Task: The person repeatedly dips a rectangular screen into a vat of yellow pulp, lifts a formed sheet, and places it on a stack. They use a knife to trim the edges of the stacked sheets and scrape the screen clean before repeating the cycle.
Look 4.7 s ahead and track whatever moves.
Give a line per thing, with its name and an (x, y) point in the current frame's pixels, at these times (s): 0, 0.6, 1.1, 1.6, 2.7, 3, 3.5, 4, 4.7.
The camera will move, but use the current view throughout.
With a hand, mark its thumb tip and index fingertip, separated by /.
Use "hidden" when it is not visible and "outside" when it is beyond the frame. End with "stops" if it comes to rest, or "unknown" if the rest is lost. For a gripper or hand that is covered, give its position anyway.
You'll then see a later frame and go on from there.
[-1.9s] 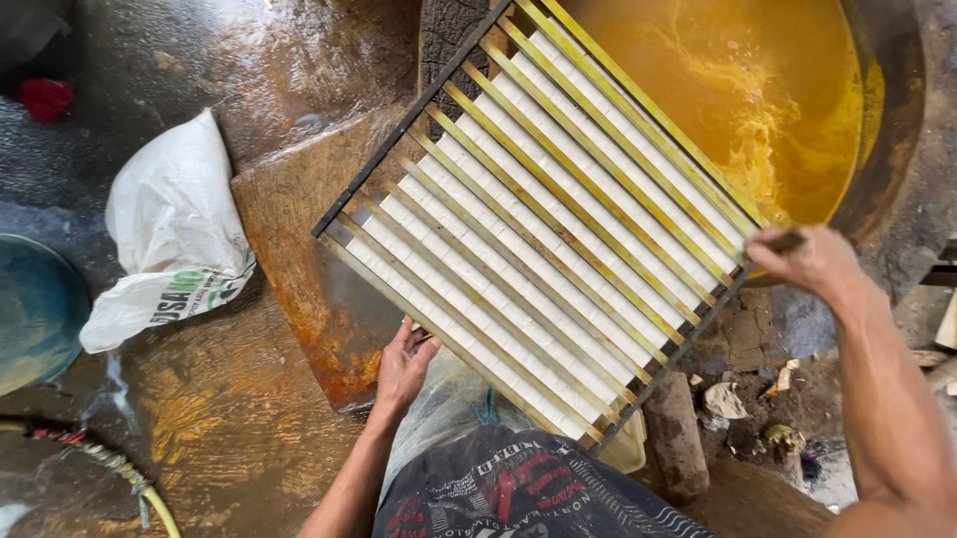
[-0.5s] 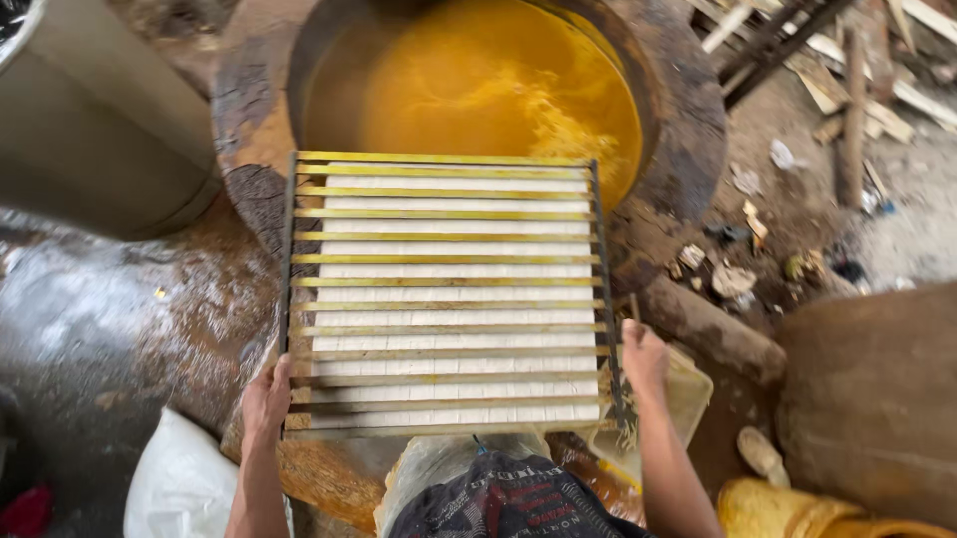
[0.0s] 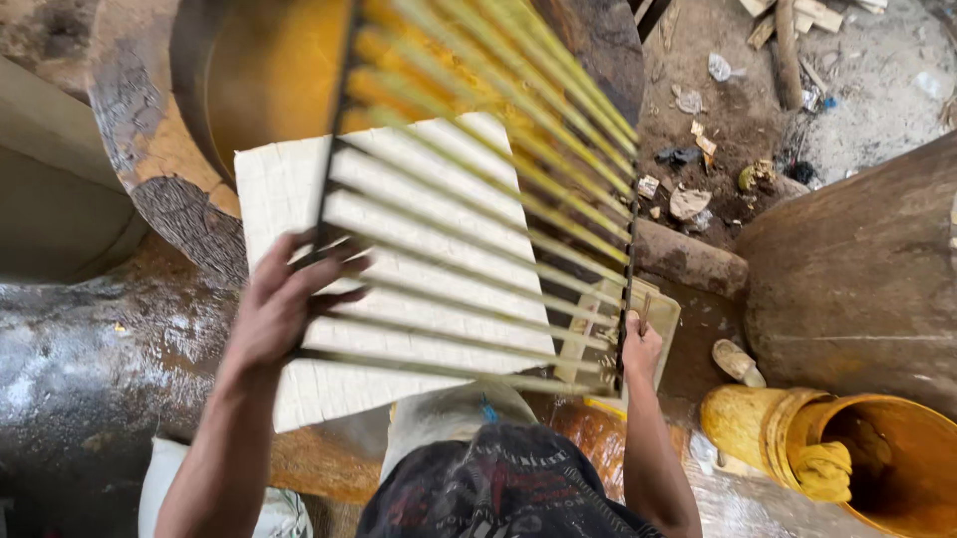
slatted metal cutting guide: (486, 202) (639, 195) (564, 262) (539, 275) (539, 275) hidden hidden hidden hidden
wooden-handled knife: (622, 348) (682, 466) (664, 312) (554, 202) stops
white tofu slab: (392, 269) (392, 269) (392, 269) (392, 269) (369, 218) (361, 196) (355, 109) (345, 64) hidden
yellow-stained wooden board: hidden hidden hidden hidden (380, 283) (365, 231) (356, 124) (361, 106) (356, 145)
left hand: (329, 264)/(336, 236) (624, 264)/(615, 250) (598, 278)/(587, 263) (221, 387)/(210, 378) (212, 263)/(235, 258) (204, 205)/(227, 201) (236, 94)/(262, 98) (225, 66)/(257, 74) (238, 118)/(252, 125)
right hand: (632, 307)/(627, 318) (672, 457)/(668, 454) (654, 316)/(659, 300) (550, 236)/(537, 201) (552, 250)/(539, 253) (528, 209)/(513, 210) (460, 101)/(446, 99) (482, 78)/(470, 84) (466, 133)/(460, 139)

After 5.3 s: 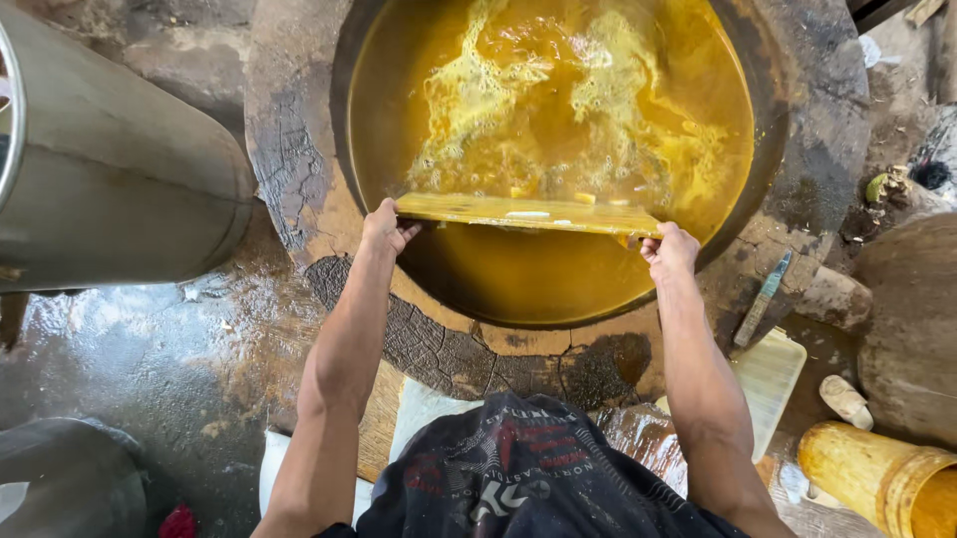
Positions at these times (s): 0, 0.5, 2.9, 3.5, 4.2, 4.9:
yellow-stained wooden board: (526, 215) (530, 268) outside outside outside outside
left hand: (399, 192)/(409, 189) (381, 251)/(390, 244) outside outside outside outside
right hand: (662, 212)/(661, 217) (688, 314)/(681, 310) outside outside outside outside

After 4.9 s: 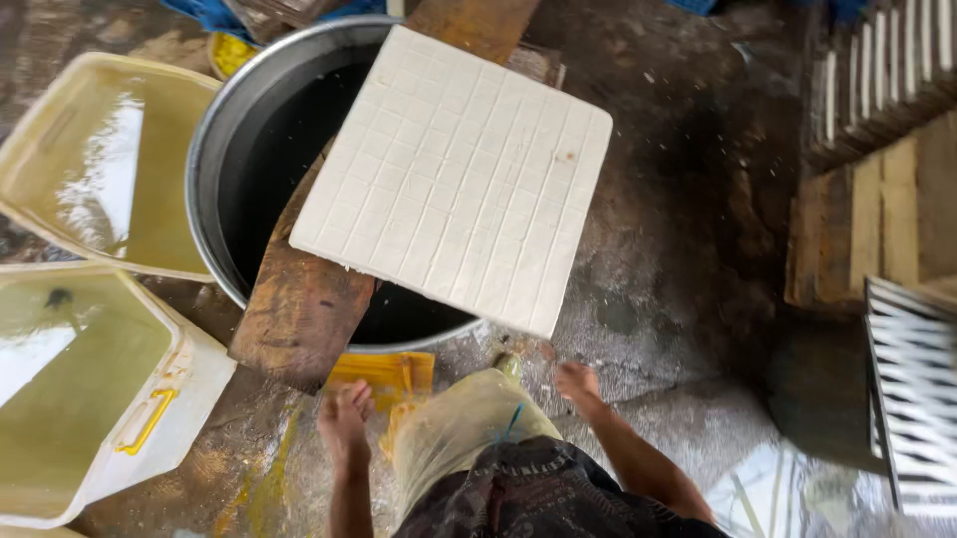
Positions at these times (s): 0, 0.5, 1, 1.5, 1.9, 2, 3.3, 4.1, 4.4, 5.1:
white tofu slab with brown spot, on board: (456, 179) (453, 190) (454, 213) (406, 242) (261, 460) (245, 505) outside hidden hidden hidden
left hand: (338, 386)/(346, 381) (388, 310)/(374, 314) (385, 288)/(386, 293) (358, 360)/(351, 366) outside outside outside unknown
right hand: (563, 350)/(557, 358) (566, 146)/(570, 137) (471, 99)/(483, 107) (410, 132)/(419, 117) (252, 366)/(260, 325) (219, 406)/(229, 362) outside unknown

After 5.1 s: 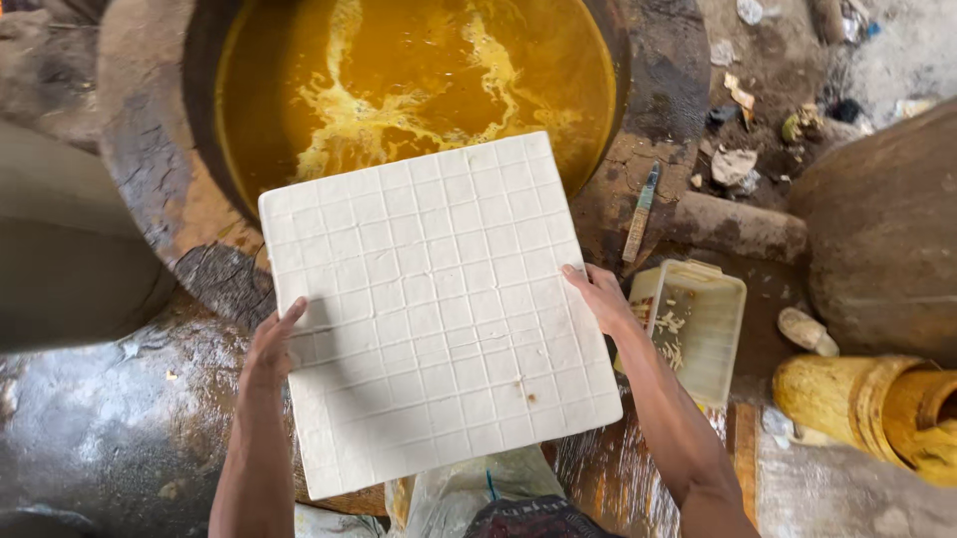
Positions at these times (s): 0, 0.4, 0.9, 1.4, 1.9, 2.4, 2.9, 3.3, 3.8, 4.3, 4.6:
wooden-handled knife: (641, 214) (642, 207) (615, 167) (569, 146) (574, 195) (599, 292) (620, 392) (671, 403) (738, 414) (241, 341) (210, 265)
left hand: (303, 305)/(291, 309) (301, 259)/(268, 250) (480, 148)/(478, 125) (550, 120)/(536, 129) (545, 172)/(529, 171) (567, 262)/(545, 256) (595, 357)/(575, 344) (660, 356)/(654, 354) (532, 268)/(539, 235) (264, 218)/(274, 211) (274, 193)/(285, 197)
right hand: (567, 270)/(565, 273) (626, 232)/(656, 218) (618, 196)/(621, 194) (568, 160)/(565, 153) (576, 212)/(574, 212) (599, 317)/(600, 303) (619, 421)/(622, 403) (670, 438)/(664, 431) (723, 429)/(709, 401) (268, 338)/(279, 347) (229, 262)/(246, 276)

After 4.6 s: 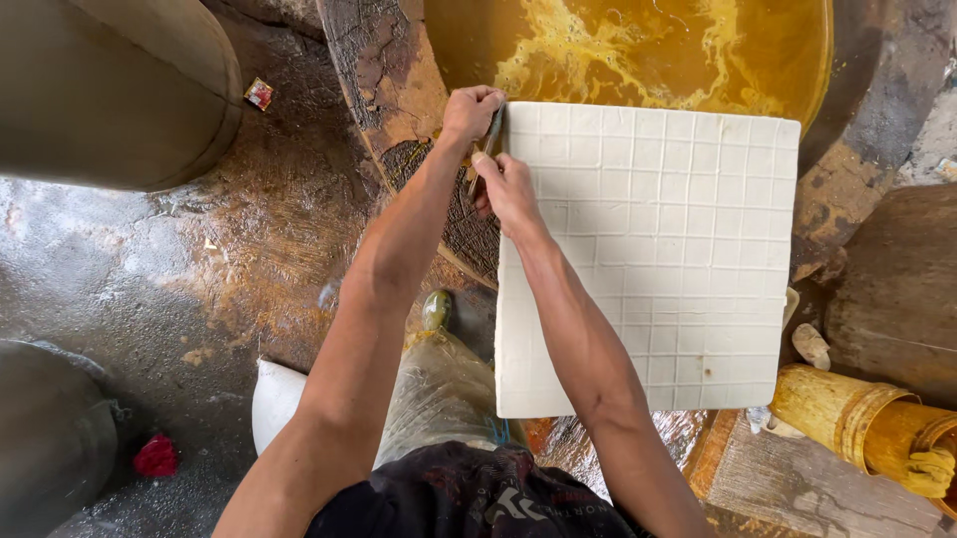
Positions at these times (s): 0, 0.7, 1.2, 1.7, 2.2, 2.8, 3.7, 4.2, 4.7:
wooden-handled knife: (487, 149) (489, 272) (476, 396) (528, 422) (559, 404) (666, 388) (948, 347) (652, 97) (537, 80)
handful of white tofu trimmings: hidden hidden (488, 338) (485, 395) (509, 401) (615, 387) (868, 405) hidden hidden
left hand: (513, 77)/(515, 85) (506, 200)/(502, 211) (490, 317)/(496, 327) (477, 375)/(483, 374) (498, 387)/(501, 383) (604, 373)/(609, 369) (881, 386)/(875, 379) (531, 102)/(533, 94) (502, 70)/(483, 95)
right hand: (471, 147)/(471, 167) (474, 279)/(477, 288) (462, 413)/(467, 416) (551, 446)/(551, 423) (581, 421)/(580, 399) (687, 407)/(682, 385) (939, 378)/(933, 371) (685, 99)/(667, 91) (562, 69)/(527, 71)

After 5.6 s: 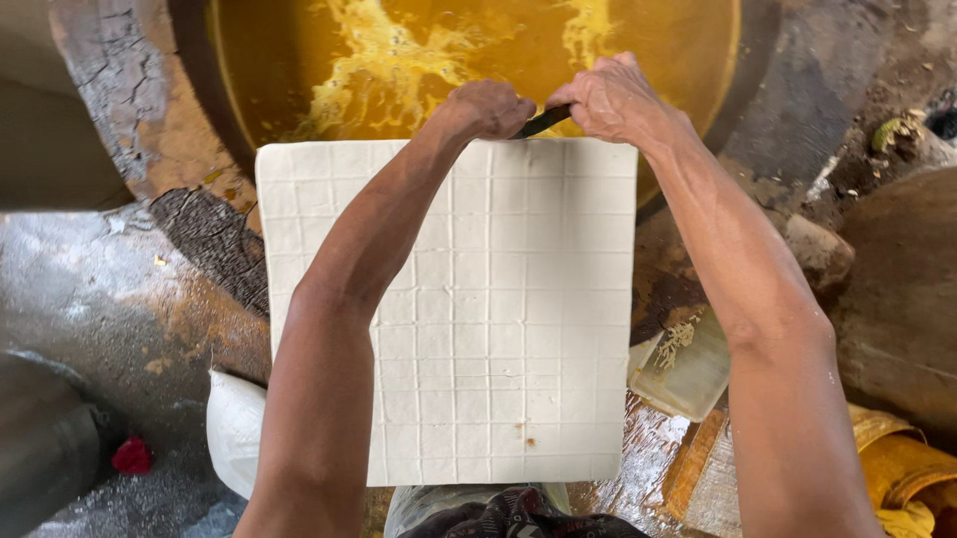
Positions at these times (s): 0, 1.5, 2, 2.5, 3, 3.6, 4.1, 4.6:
slatted metal cutting guide: hidden (638, 268) (689, 342) outside (459, 421) (443, 291) (455, 258) (458, 273)
wooden-handled knife: (547, 118) (756, 517) outside hidden hidden (617, 381) (715, 389) (633, 143)
left hand: (526, 106)/(507, 124) (581, 340)/(542, 337) (643, 420)/(635, 391) outside (270, 515)/(278, 490) (257, 313)/(266, 316) (279, 290)/(287, 291) (298, 415)/(295, 423)
right hand: (579, 102)/(550, 112) (757, 516)/(742, 499) outside/(720, 517) outside (633, 532)/(636, 525) (620, 389)/(626, 387) (691, 369)/(677, 347) (608, 131)/(614, 112)

